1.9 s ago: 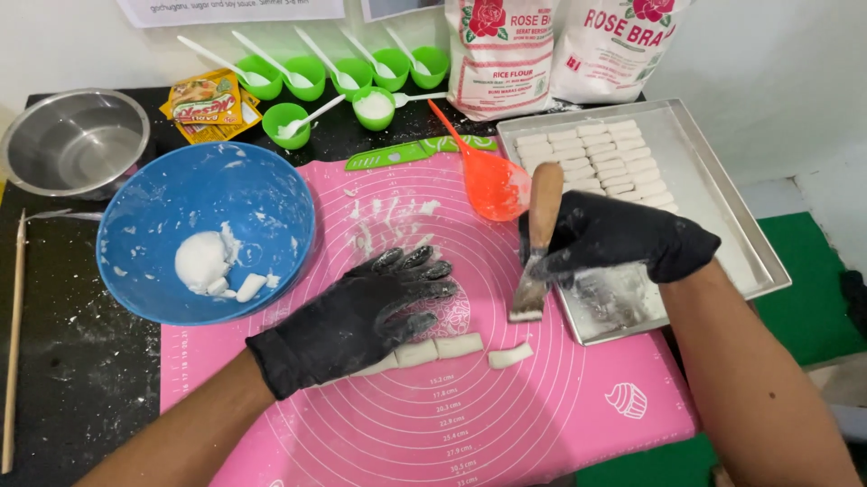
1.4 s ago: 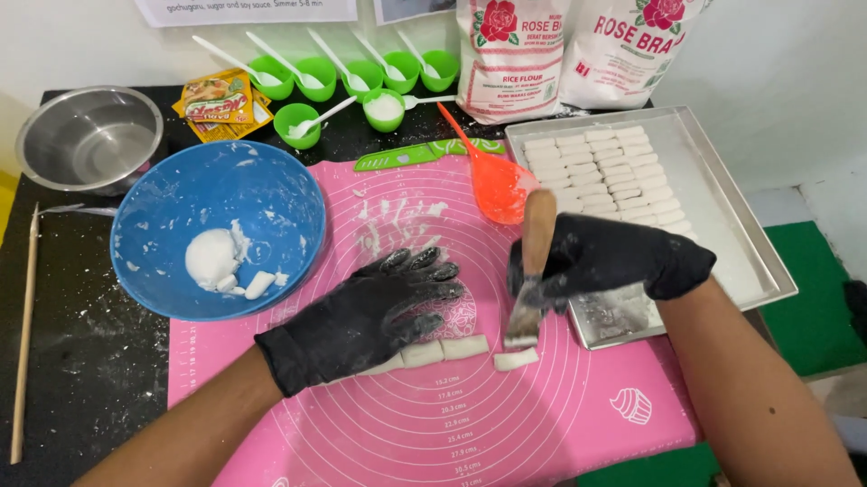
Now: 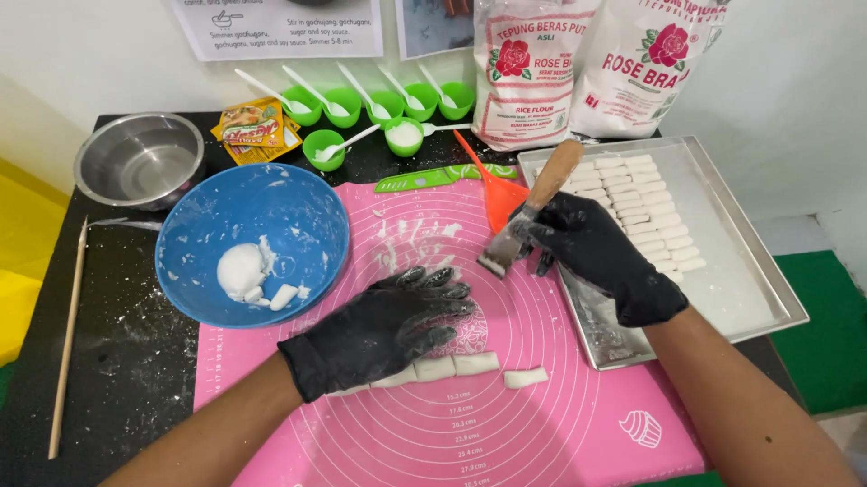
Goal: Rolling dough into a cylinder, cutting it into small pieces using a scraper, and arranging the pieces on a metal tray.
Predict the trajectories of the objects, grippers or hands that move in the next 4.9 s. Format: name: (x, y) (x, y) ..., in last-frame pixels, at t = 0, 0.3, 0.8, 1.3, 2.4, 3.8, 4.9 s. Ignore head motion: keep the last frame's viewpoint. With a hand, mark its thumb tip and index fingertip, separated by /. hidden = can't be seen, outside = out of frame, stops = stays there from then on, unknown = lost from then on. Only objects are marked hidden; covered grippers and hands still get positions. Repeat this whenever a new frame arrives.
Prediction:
metal scraper with wooden handle: (528, 211) (520, 217) (530, 207) (528, 212) (536, 213) (537, 229) (549, 249)
right hand: (521, 226)/(518, 232) (516, 235)/(513, 240) (523, 224)/(520, 230) (520, 226)/(514, 230) (534, 218)/(525, 208) (529, 241)/(526, 242) (551, 237)/(532, 235)

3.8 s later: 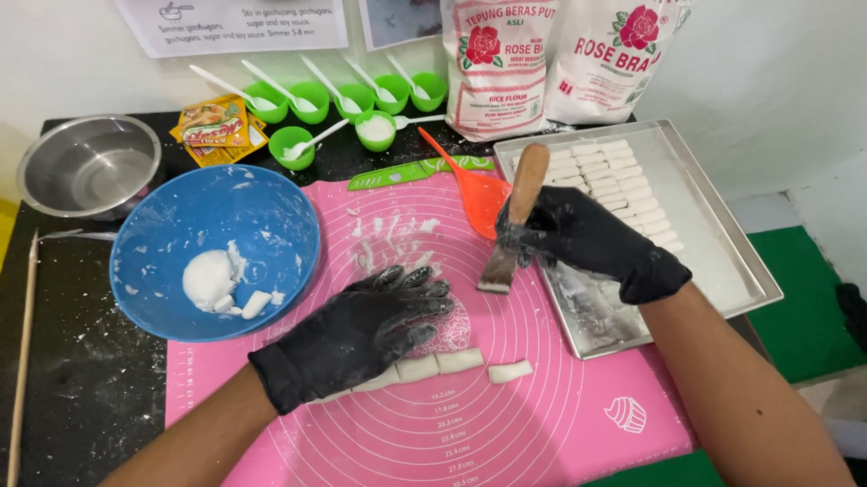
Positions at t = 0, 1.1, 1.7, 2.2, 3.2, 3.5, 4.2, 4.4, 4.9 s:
metal scraper with wooden handle: (516, 221) (529, 241) (535, 253) (529, 266) (543, 264) (540, 252) (519, 277) (529, 256) (518, 259)
left hand: (415, 347)/(444, 313) (421, 339)/(443, 314) (425, 343)/(442, 317) (418, 346)/(446, 316) (419, 343)/(445, 312) (419, 343)/(444, 312) (427, 349)/(455, 310) (450, 345)/(464, 313) (519, 396)/(484, 311)
right hand: (509, 233)/(506, 234) (531, 228)/(512, 227) (533, 247)/(528, 249) (538, 257)/(529, 264) (546, 253)/(547, 253) (546, 241)/(538, 245) (527, 263)/(507, 268) (534, 248)/(520, 246) (519, 251)/(504, 253)

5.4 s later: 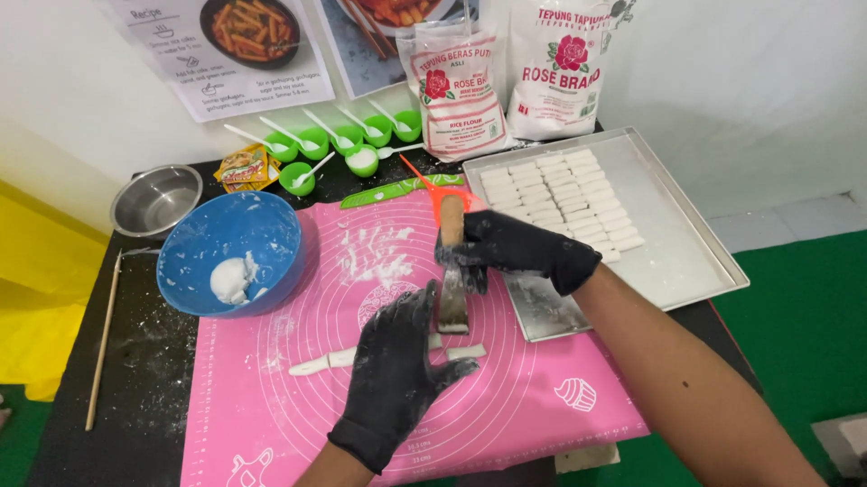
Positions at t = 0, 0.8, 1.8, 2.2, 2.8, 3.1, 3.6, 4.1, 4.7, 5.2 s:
metal scraper with wooden handle: (452, 265) (458, 269) (456, 289) (457, 287) (434, 229) (384, 248) (413, 213) (413, 225) (441, 174) (426, 217)
small white dough piece: (466, 352) (466, 352) (471, 363) (466, 365) (407, 271) (401, 276) (392, 284) (387, 287) (383, 275) (377, 274)
left hand: (478, 361)/(434, 283) (478, 363)/(433, 288) (485, 369)/(433, 287) (483, 368)/(428, 274) (422, 288)/(423, 256) (396, 285)/(403, 272) (382, 287)/(393, 270) (379, 273)/(395, 273) (374, 277)/(388, 262) (375, 281)/(388, 262)
right hand: (450, 255)/(447, 266) (466, 254)/(447, 260) (452, 285)/(455, 298) (455, 283)/(441, 285) (435, 238)/(431, 228) (386, 271)/(386, 252) (414, 210)/(411, 203) (405, 243)/(404, 217) (445, 197)/(443, 181) (432, 226)/(432, 209)

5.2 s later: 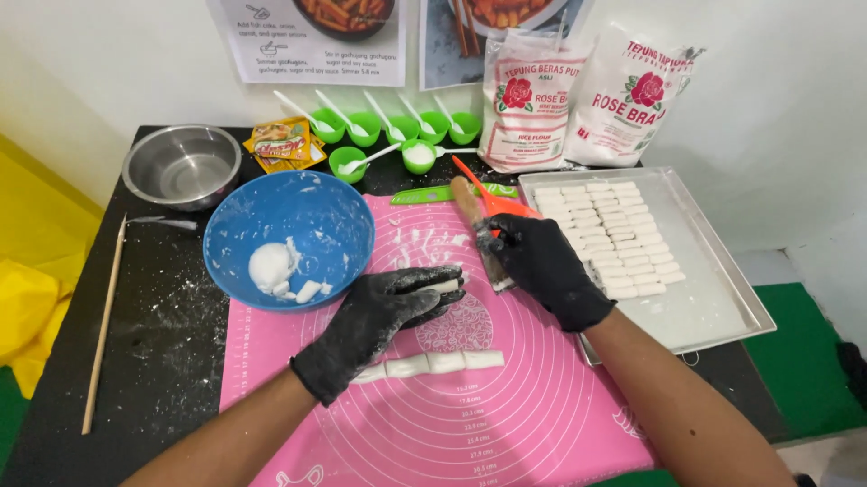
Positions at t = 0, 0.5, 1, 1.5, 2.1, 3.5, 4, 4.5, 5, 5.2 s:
left hand: (453, 297)/(457, 276) (445, 309)/(464, 276) (437, 304)/(450, 235) (440, 298)/(461, 241) (441, 293)/(456, 243) (434, 271)/(455, 253) (444, 279)/(459, 261) (443, 287)/(451, 254) (448, 293)/(460, 254) (439, 283)/(449, 248)
right hand: (485, 240)/(483, 223) (484, 241)/(489, 213) (448, 302)/(454, 263) (451, 296)/(450, 272) (442, 305)/(452, 271) (459, 297)/(457, 272) (469, 286)/(466, 269) (456, 304)/(447, 281) (453, 293)/(448, 279) (453, 300)/(448, 274)

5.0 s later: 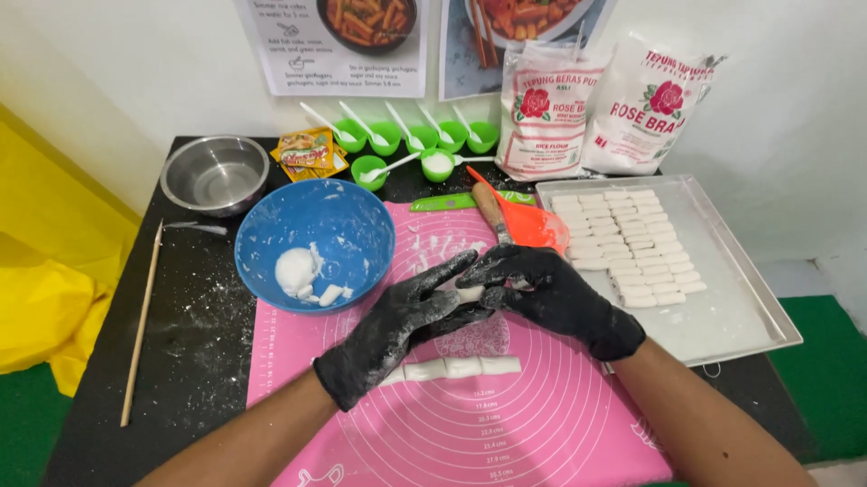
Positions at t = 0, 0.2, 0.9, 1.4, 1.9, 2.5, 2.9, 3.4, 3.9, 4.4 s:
small white dough piece: (469, 291) (466, 288) (475, 294) (476, 297) (475, 294) (470, 292) (451, 290) (458, 284) (464, 299) (468, 304)
left hand: (465, 297)/(477, 260) (457, 287)/(467, 253) (461, 287)/(488, 248) (454, 294)/(481, 253) (458, 301)/(486, 253) (447, 286)/(470, 246) (438, 284)/(452, 251) (445, 284)/(459, 247) (460, 289)/(474, 258) (464, 297)/(477, 270)
right hand: (471, 297)/(465, 283) (470, 304)/(466, 278) (457, 321)/(463, 278) (456, 322)/(462, 281) (460, 318)/(460, 283) (459, 311)/(467, 269) (473, 293)/(476, 274) (478, 296)/(480, 275) (492, 284)/(487, 275) (488, 292)/(483, 278)

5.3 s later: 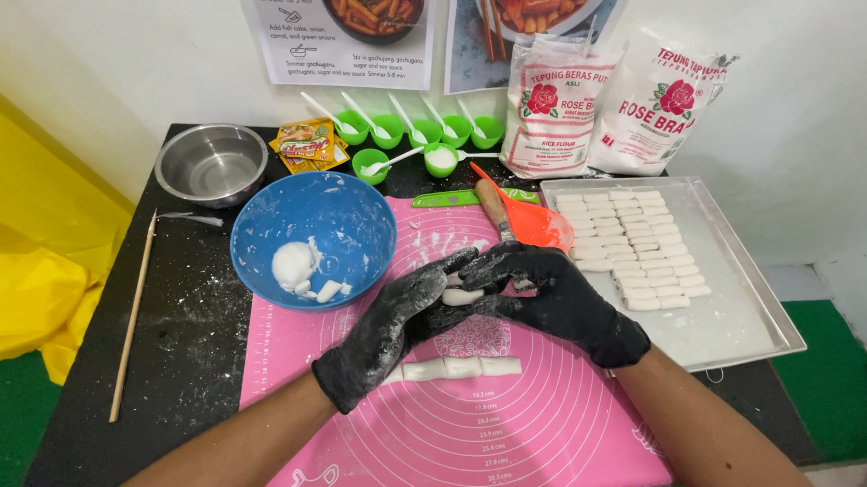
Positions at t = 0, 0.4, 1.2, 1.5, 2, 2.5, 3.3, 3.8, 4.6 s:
left hand: (432, 277)/(482, 262) (429, 287)/(470, 249) (423, 269)/(472, 256) (422, 264)/(472, 256) (420, 255)/(471, 252) (435, 264)/(468, 249) (460, 272)/(467, 259) (465, 284)/(458, 256) (475, 289)/(473, 259)
right hand: (467, 309)/(465, 283) (458, 314)/(459, 275) (452, 335)/(447, 290) (453, 332)/(450, 296) (458, 319)/(456, 286) (459, 312)/(457, 284) (465, 297)/(460, 276) (465, 299)/(465, 267) (469, 301)/(474, 274)

